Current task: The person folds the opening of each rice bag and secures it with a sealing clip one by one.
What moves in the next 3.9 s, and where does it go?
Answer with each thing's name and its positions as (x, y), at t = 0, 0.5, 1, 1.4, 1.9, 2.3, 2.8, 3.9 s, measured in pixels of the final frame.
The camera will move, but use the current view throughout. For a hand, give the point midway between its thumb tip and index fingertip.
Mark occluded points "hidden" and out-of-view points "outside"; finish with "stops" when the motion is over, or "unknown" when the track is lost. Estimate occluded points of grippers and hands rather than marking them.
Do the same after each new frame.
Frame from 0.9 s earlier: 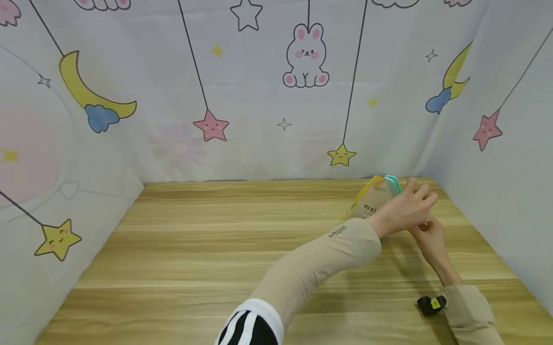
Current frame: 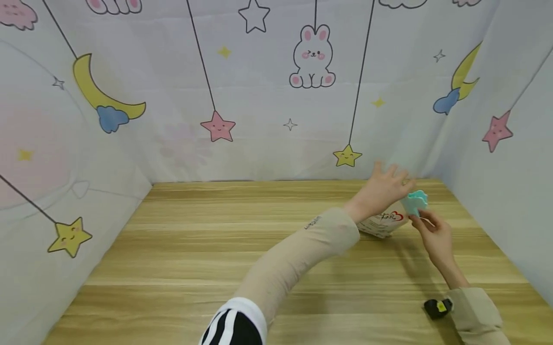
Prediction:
rice bag: (384, 215) (382, 213) (381, 212) (382, 211) (383, 211) (383, 211) (382, 209) (379, 202)
light blue sealing clip: (414, 202) (412, 197) (410, 196) (411, 194) (412, 195) (411, 193) (409, 190) (407, 183)
left hand: (396, 185) (391, 180) (394, 178) (389, 181) (390, 178) (392, 178) (389, 169) (371, 171)
right hand: (405, 213) (407, 208) (404, 205) (405, 206) (405, 206) (405, 204) (404, 202) (402, 197)

